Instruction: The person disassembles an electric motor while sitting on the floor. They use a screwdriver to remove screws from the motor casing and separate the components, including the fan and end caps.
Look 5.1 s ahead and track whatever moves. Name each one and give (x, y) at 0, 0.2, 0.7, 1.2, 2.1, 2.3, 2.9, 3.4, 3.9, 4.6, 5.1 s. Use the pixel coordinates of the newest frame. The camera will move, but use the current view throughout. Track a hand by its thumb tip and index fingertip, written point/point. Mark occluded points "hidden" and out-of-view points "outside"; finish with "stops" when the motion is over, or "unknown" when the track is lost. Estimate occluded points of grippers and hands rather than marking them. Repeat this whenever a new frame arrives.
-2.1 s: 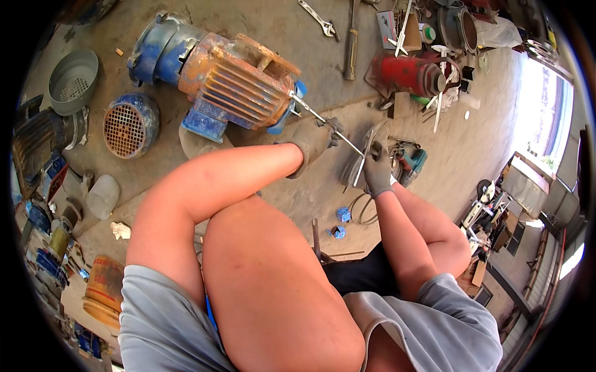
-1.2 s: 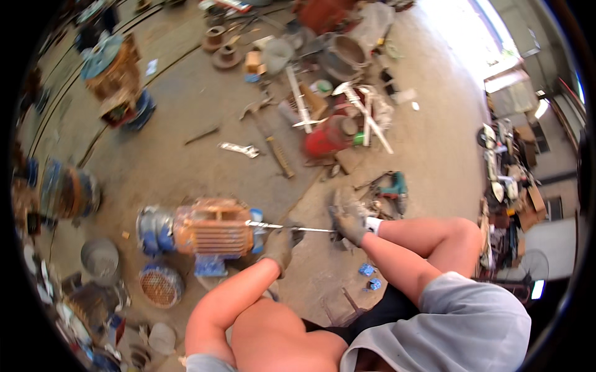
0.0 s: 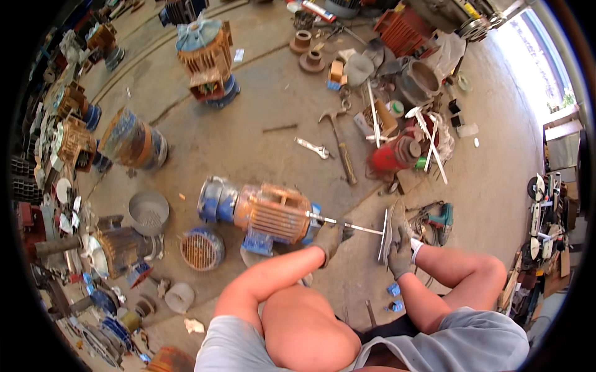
T-handle socket wrench: (352, 226) (353, 227) (354, 226) (357, 224) (352, 226) (354, 224) (350, 222) (341, 222) (340, 223) (341, 223) (356, 254)
left hand: (343, 220)/(348, 222) (345, 218)/(351, 224) (343, 214)/(352, 220) (345, 215)/(354, 219) (341, 215)/(350, 220) (342, 213)/(352, 218) (359, 232)/(359, 238) (291, 199)/(285, 185) stops
right hand: (393, 246)/(400, 229) (380, 239)/(386, 229) (391, 236)/(408, 216) (396, 220)/(382, 229) (384, 227)/(377, 238) (393, 228)/(398, 211) (382, 212)/(375, 221) (369, 224)/(376, 225) (369, 225)/(376, 232) (371, 224)/(367, 232) (368, 273)/(361, 278)

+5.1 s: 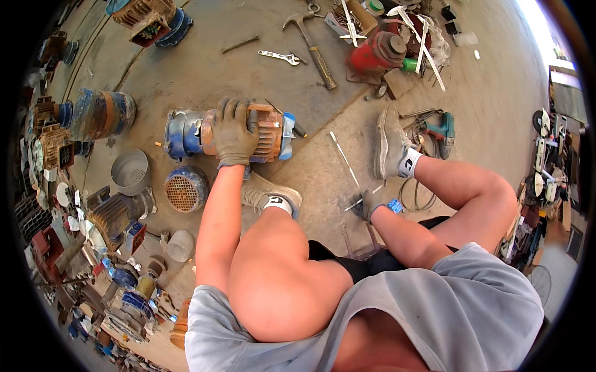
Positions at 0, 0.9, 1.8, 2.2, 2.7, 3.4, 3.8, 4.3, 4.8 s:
rusty orange and blue electric motor: (231, 134) (233, 133) (227, 131) (228, 136) (229, 139) (256, 152) (278, 166) (233, 124) (233, 124)
T-handle socket wrench: (348, 167) (350, 193) stops
left hand: (252, 115)/(245, 103) (251, 117)/(244, 101) (213, 136)/(194, 132) (234, 169)/(228, 168) (218, 167)/(227, 158) (229, 175)/(238, 172) (221, 186)/(236, 179) (192, 120)/(188, 129) (124, 148)/(105, 147)
right hand: (363, 188)/(356, 194) (322, 143)/(304, 135) (330, 96)/(338, 91) (241, 113)/(248, 101) (242, 115)/(255, 105) (286, 129)/(291, 129) (314, 145)/(312, 143) (265, 81)/(277, 90) (280, 46)/(277, 38)

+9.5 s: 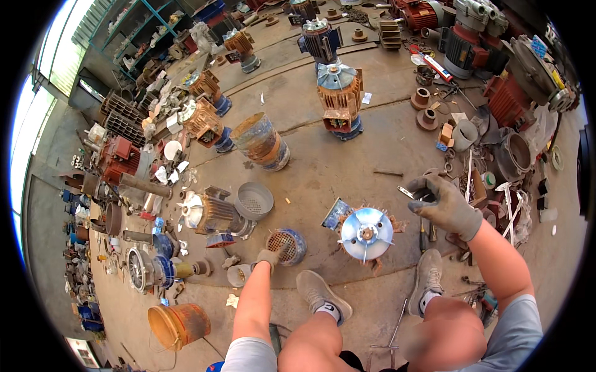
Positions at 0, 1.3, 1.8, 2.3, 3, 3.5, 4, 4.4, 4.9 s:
blue fan cover with rusty grille: (286, 247) (341, 238) (344, 234) (342, 236) (344, 234) (343, 232) (340, 227) (351, 266) (354, 289)
left hand: (291, 244)/(274, 247) (321, 232)/(327, 223) (334, 236)/(328, 223) (326, 230)/(329, 217) (331, 231)/(334, 213) (325, 229)/(334, 215) (315, 225)/(328, 208) (351, 220)/(356, 207) (369, 219)/(367, 204)
right hand: (418, 207)/(420, 186) (393, 256)/(396, 211) (397, 231)/(392, 210) (397, 234)/(391, 213) (393, 203)/(385, 196) (393, 222)/(388, 205) (395, 214)/(390, 201) (403, 227)/(398, 199) (399, 271)/(381, 230)

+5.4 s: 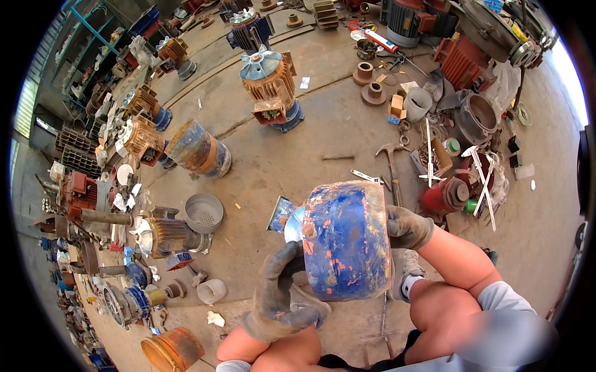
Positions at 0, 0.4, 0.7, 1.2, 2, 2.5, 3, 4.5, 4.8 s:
blue fan cover with rusty grille: (346, 241) (350, 237) (353, 235) (358, 235) (294, 223) (316, 271) (357, 216) (311, 234) (309, 233)
left hand: (319, 311)/(289, 244) (335, 304)/(311, 242) (334, 297)/(320, 254) (327, 295)/(318, 254) (260, 258)/(267, 218) (259, 239)/(289, 222) (294, 278)/(302, 221) (278, 242)/(271, 217) (265, 239)/(272, 217)
right hand: (392, 224)/(353, 216) (376, 234)/(343, 219) (369, 238)/(336, 222) (389, 244)/(360, 210) (366, 269)/(371, 188) (389, 249)/(360, 185) (387, 191)/(362, 194) (357, 233)/(348, 199) (347, 265)/(335, 200)

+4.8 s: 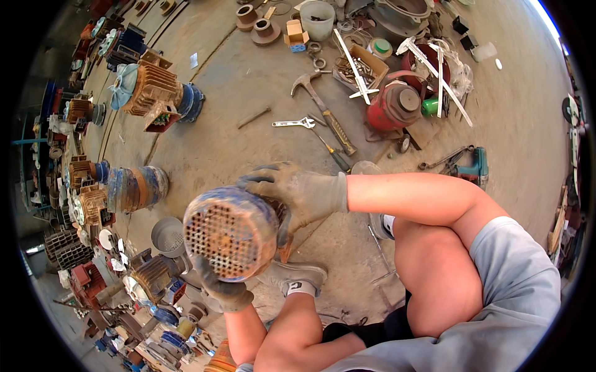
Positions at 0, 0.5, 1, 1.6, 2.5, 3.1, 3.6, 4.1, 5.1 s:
black and yellow screwdriver: (332, 151) (332, 151) (332, 151) (332, 151) (332, 151) (332, 151) (332, 151) (332, 150) (351, 148)
left hand: (195, 260)/(196, 230) (187, 258)/(192, 231) (188, 259)/(190, 230) (195, 266)/(196, 239) (182, 252)/(199, 233) (184, 248)/(207, 232) unknown
right hand: (286, 249)/(238, 186) (286, 247)/(235, 186) (283, 241)/(239, 190) (286, 242)/(238, 188) (278, 222)/(236, 199) (278, 223)/(238, 196) (278, 229)/(236, 190) (342, 165)/(338, 155) (365, 160)/(355, 148)

